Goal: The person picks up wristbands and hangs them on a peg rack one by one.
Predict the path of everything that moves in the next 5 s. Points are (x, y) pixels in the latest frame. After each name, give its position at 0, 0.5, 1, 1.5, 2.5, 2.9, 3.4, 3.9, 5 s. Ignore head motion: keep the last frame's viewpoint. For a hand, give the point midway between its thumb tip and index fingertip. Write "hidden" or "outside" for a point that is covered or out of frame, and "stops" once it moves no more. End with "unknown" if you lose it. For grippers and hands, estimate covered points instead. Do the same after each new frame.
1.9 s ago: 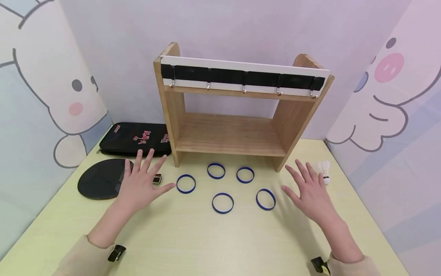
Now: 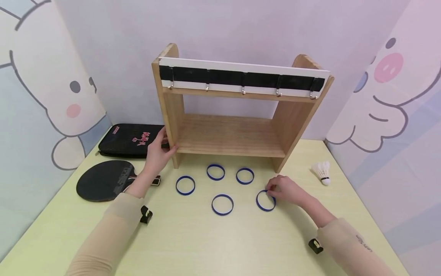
blue silicone wristband: (266, 200) (264, 197) (247, 186) (226, 155) (181, 102) (176, 94) (179, 98) stops
right hand: (269, 194) (267, 189) (253, 179) (234, 147) (197, 103) (190, 99) (192, 105) (206, 122) (227, 197)

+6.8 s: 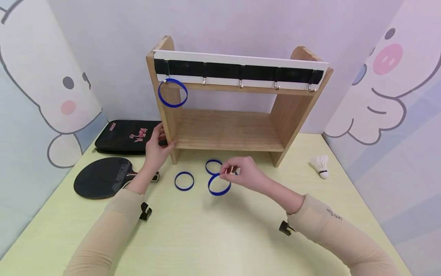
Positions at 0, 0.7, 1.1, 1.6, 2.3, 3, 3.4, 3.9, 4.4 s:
blue silicone wristband: (219, 184) (220, 145) (217, 113) (209, 92) (202, 96) stops
right hand: (221, 178) (224, 136) (222, 100) (212, 75) (207, 81) (240, 93) (253, 115) (252, 152) (246, 173)

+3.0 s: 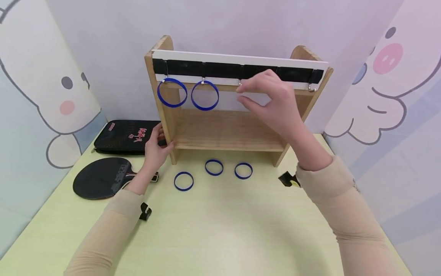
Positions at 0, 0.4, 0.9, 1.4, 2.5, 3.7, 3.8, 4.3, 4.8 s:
blue silicone wristband: (243, 170) (243, 170) (243, 170) (243, 170) (242, 171) (246, 168) (246, 167) (253, 152) (253, 121)
right hand: (239, 93) (252, 116) (252, 152) (246, 173) (245, 180) (251, 165) (253, 164) (262, 146) (267, 112)

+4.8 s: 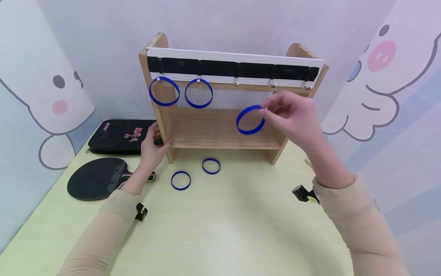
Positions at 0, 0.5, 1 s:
blue silicone wristband: (251, 120) (238, 94) (235, 93)
right hand: (263, 110) (251, 82) (244, 80)

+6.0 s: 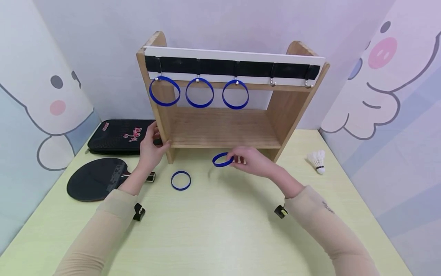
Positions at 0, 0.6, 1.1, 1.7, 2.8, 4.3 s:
blue silicone wristband: (223, 159) (232, 146) (250, 137) (269, 112) (271, 95) (269, 96)
right hand: (229, 165) (241, 151) (257, 134) (279, 102) (279, 79) (231, 131)

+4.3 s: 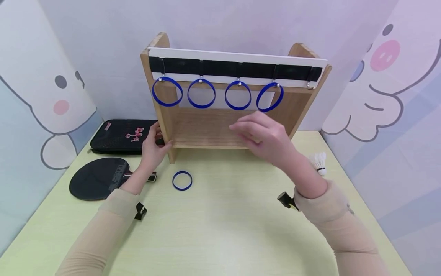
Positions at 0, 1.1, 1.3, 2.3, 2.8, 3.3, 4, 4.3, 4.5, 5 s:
blue silicone wristband: (182, 180) (182, 180) (182, 180) (185, 181) (192, 180) (200, 177) (214, 169) (221, 164) (227, 160) (249, 144)
right hand: (234, 132) (195, 181) (195, 183) (192, 184) (198, 181) (205, 178) (221, 170) (228, 164) (234, 159) (261, 138)

